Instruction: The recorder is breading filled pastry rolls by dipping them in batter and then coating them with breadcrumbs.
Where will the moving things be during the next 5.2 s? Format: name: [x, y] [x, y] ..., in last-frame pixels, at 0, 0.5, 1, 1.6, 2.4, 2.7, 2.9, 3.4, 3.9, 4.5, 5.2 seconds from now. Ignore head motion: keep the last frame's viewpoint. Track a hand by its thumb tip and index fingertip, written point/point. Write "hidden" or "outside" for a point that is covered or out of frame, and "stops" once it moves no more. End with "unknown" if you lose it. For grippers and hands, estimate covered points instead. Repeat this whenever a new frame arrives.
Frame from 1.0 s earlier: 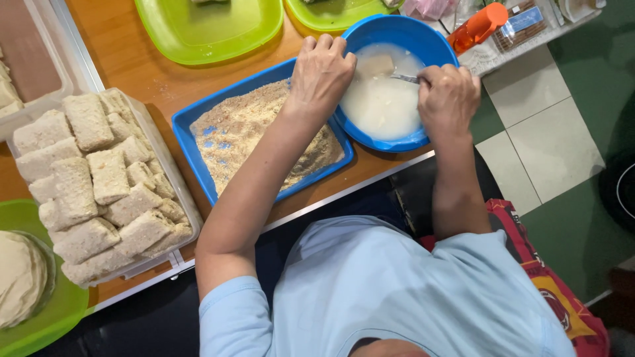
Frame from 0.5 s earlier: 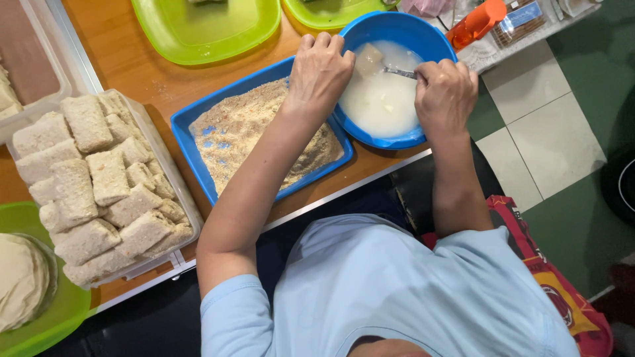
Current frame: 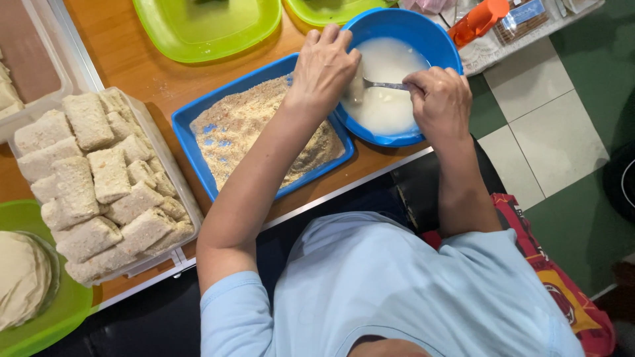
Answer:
pale filled pastry roll: [355, 87] [368, 116] [371, 118] [374, 123] [377, 126] [379, 127] [382, 128] [402, 106] [414, 94] [425, 69] [421, 66]
metal spoon: [387, 85] [396, 108] [402, 114] [404, 117] [407, 118] [413, 92] [412, 102] [415, 121] stops
left hand: [345, 64]/[347, 59] [364, 93]/[362, 97] [367, 122]/[364, 101] [375, 135]/[371, 112] [379, 140]/[374, 114] [379, 137]/[377, 117] [381, 134]/[379, 118] [404, 101]/[405, 90] [415, 78]/[415, 79] [423, 52]/[407, 66] [406, 83]/[402, 56]
right hand: [410, 84]/[408, 83] [421, 106]/[417, 103] [431, 111]/[426, 106] [434, 112]/[430, 106] [438, 112]/[434, 106] [440, 94]/[437, 92] [428, 100]/[429, 98] [402, 127]/[423, 82] [411, 102]/[422, 67] [416, 78]/[422, 56] [415, 89]/[418, 53]

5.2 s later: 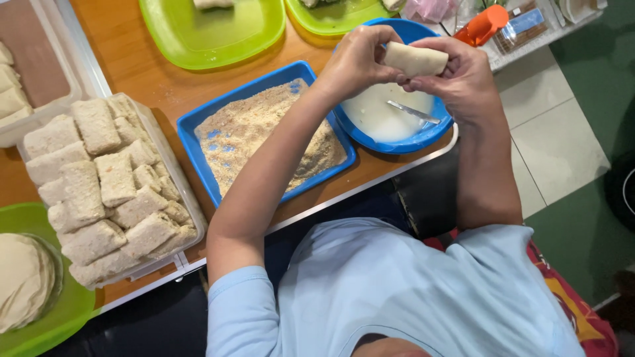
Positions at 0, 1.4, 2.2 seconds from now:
pale filled pastry roll: [415, 60] [406, 50] [383, 67]
left hand: [400, 78]/[396, 50] [391, 59]/[393, 45] [366, 72]/[365, 63]
right hand: [409, 83]/[412, 47] [427, 80]/[422, 36] [393, 73]/[388, 55]

